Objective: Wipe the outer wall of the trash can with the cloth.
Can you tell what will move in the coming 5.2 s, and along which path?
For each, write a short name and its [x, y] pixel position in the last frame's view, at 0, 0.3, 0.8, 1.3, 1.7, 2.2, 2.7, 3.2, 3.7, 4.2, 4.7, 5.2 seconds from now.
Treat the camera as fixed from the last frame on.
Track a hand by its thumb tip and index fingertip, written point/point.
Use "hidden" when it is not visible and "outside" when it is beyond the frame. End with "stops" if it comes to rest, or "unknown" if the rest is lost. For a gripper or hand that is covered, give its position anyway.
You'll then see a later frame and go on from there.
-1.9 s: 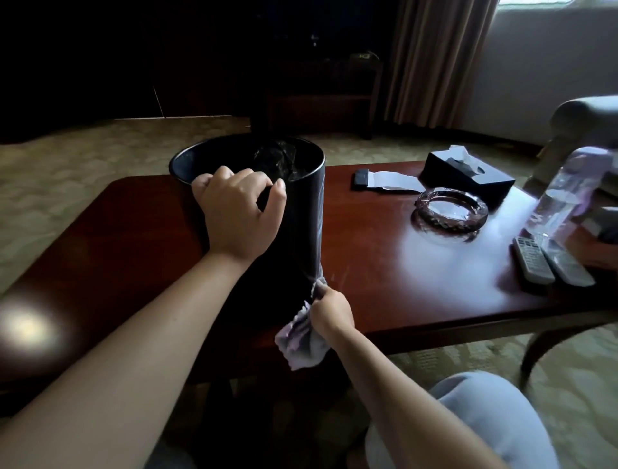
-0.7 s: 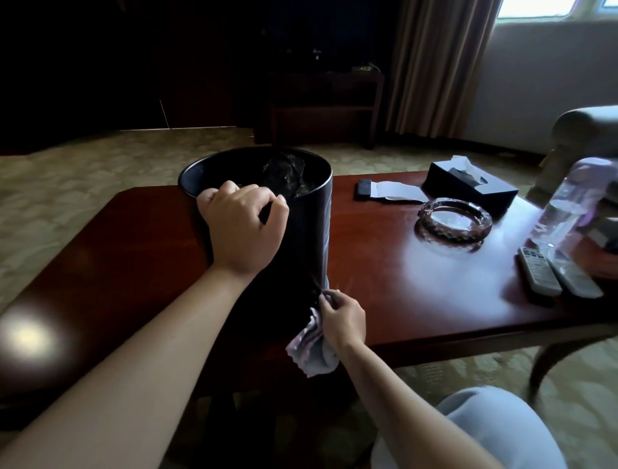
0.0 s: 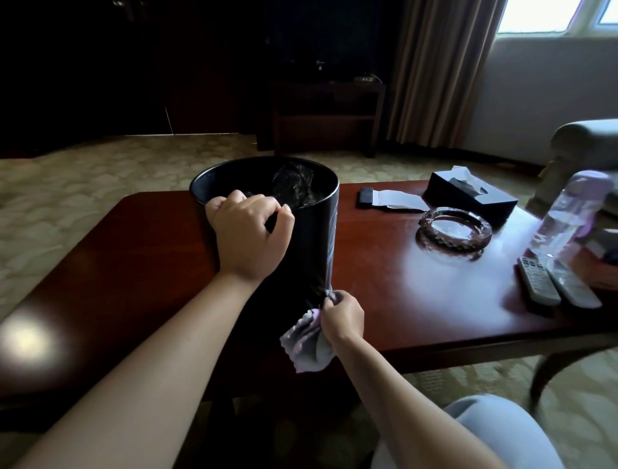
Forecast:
pink and gray cloth: [306, 342] [306, 348] [304, 311] [306, 291] [309, 278] [310, 259] [290, 270] [306, 266] [304, 315] [315, 362] [313, 349] [320, 347]
left hand: [280, 201]/[270, 229] [279, 200]/[268, 229] [279, 201]/[267, 228] [279, 202]/[268, 228] [280, 202]/[270, 229] [280, 202]/[271, 228] [268, 208]/[275, 223] [266, 208]/[275, 222] [272, 197]/[267, 228] [275, 198]/[266, 229] [275, 201]/[266, 229] [273, 204]/[267, 229]
right hand: [331, 295]/[324, 298] [329, 300]/[324, 297] [331, 254]/[325, 258] [329, 235]/[324, 241] [332, 220]/[328, 230] [334, 197]/[328, 208] [296, 202]/[298, 210] [314, 198]/[317, 207] [338, 262]/[328, 266] [326, 307]/[326, 318] [332, 298]/[330, 305] [333, 300]/[333, 308]

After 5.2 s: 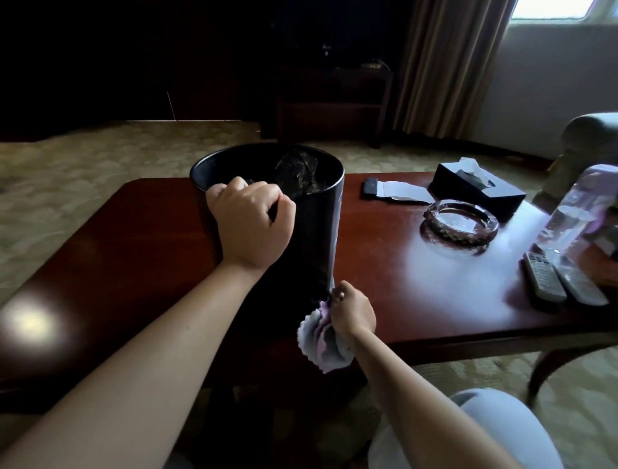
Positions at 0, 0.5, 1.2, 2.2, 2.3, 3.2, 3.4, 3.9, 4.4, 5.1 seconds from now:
black round trash can: [284, 255] [271, 251] [287, 267] stops
pink and gray cloth: [321, 338] [316, 358] [314, 359] [315, 344] [317, 353] [312, 354] [311, 357] [308, 345] [310, 355] [284, 331]
left hand: [275, 193]/[269, 218] [252, 191]/[237, 218] [296, 187]/[286, 218] [287, 187]/[278, 219] stops
right hand: [334, 292]/[334, 300] [329, 305]/[329, 314] [326, 306]/[326, 311] [335, 298]/[335, 298] [331, 308]/[327, 307] [325, 308]/[325, 308] [326, 309]/[324, 307] [332, 298]/[331, 301] [322, 306]/[320, 305] [315, 291]/[316, 290]

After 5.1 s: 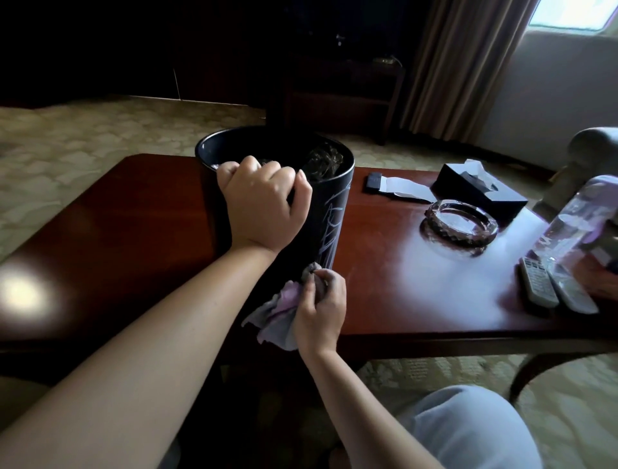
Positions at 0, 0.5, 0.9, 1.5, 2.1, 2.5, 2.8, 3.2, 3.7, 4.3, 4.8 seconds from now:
black round trash can: [288, 246] [283, 231] [288, 242] [283, 229] [290, 244] [284, 232] [290, 244] [291, 244] [285, 229] [287, 230] [294, 244]
pink and gray cloth: [279, 314] [284, 279] [287, 291] [290, 270] [283, 317] [293, 269] [292, 307] [295, 287] [281, 265] [281, 265] [263, 300]
right hand: [313, 277]/[314, 276] [317, 235]/[318, 232] [327, 250]/[328, 249] [328, 224]/[329, 224] [326, 275]/[326, 273] [337, 224]/[338, 224] [333, 259]/[332, 256] [338, 242]/[335, 244] [323, 205]/[329, 195] [322, 208]/[326, 198] [304, 272]/[312, 264]

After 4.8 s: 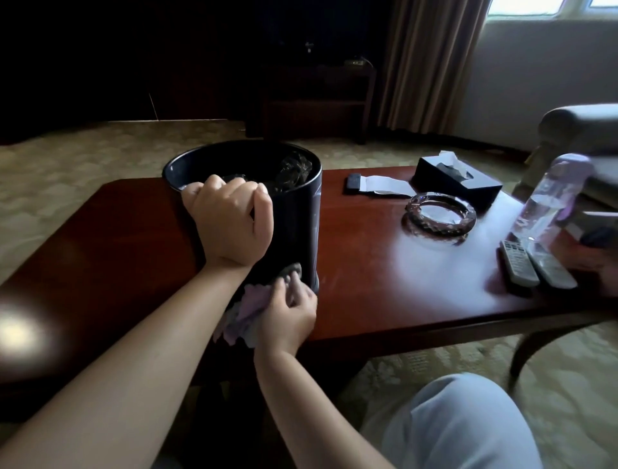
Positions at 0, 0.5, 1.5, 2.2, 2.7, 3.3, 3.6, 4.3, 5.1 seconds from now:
black round trash can: [267, 255] [259, 256] [245, 247] [248, 255] [247, 254] [250, 252] stops
pink and gray cloth: [247, 313] [261, 339] [267, 363] [264, 364] [271, 356] [273, 344] [276, 355] [288, 333] [294, 337]
left hand: [252, 183]/[250, 210] [258, 180]/[246, 216] [243, 174]/[229, 210] [246, 172]/[239, 207] [246, 175]/[240, 208] stops
right hand: [285, 280]/[293, 272] [300, 305]/[298, 302] [297, 320]/[300, 310] [295, 318]/[294, 315] [299, 299]/[297, 304] [300, 299]/[300, 296] [293, 310]/[291, 309] [305, 292]/[302, 290] [308, 292]/[306, 289]

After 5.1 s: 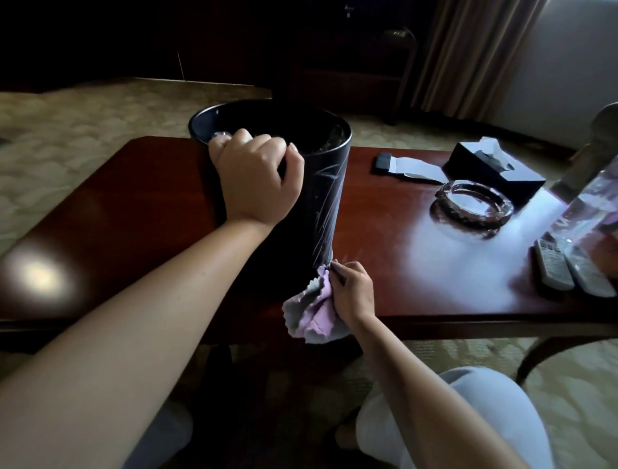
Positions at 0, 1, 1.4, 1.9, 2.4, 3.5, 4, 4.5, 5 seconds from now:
pink and gray cloth: [311, 310] [306, 303] [304, 302] [304, 303] [293, 310] [292, 309] [294, 306] [272, 314] [269, 309]
right hand: [329, 269]/[327, 265] [328, 267]/[326, 265] [330, 267]/[328, 264] [329, 266]/[326, 262] [324, 272]/[322, 268] [323, 275]/[323, 270] [326, 268]/[326, 262] [311, 274]/[312, 268] [309, 271]/[312, 266]

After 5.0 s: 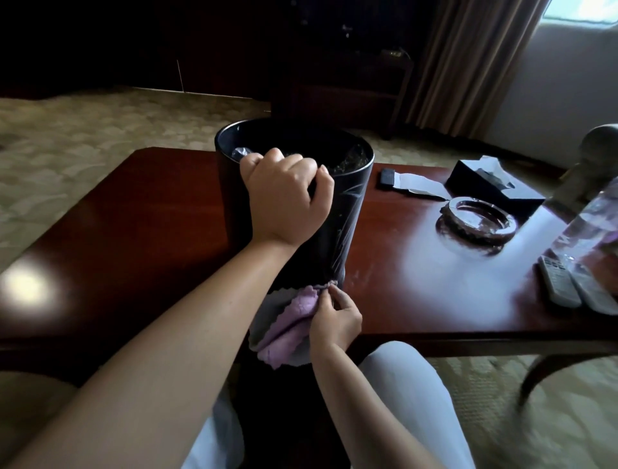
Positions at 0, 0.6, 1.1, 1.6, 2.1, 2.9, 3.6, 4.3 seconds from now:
black round trash can: [303, 240] [302, 230] [303, 229] [309, 232] [309, 230] [304, 224] [302, 221] [307, 224]
pink and gray cloth: [285, 326] [294, 306] [296, 301] [301, 303] [302, 293] [309, 273] [314, 262] [303, 284]
right hand: [326, 287]/[328, 282] [334, 261]/[334, 254] [331, 258]/[331, 250] [338, 258]/[337, 252] [341, 248]/[340, 241] [344, 226]/[343, 218] [344, 208]/[343, 200] [345, 242]/[343, 235]

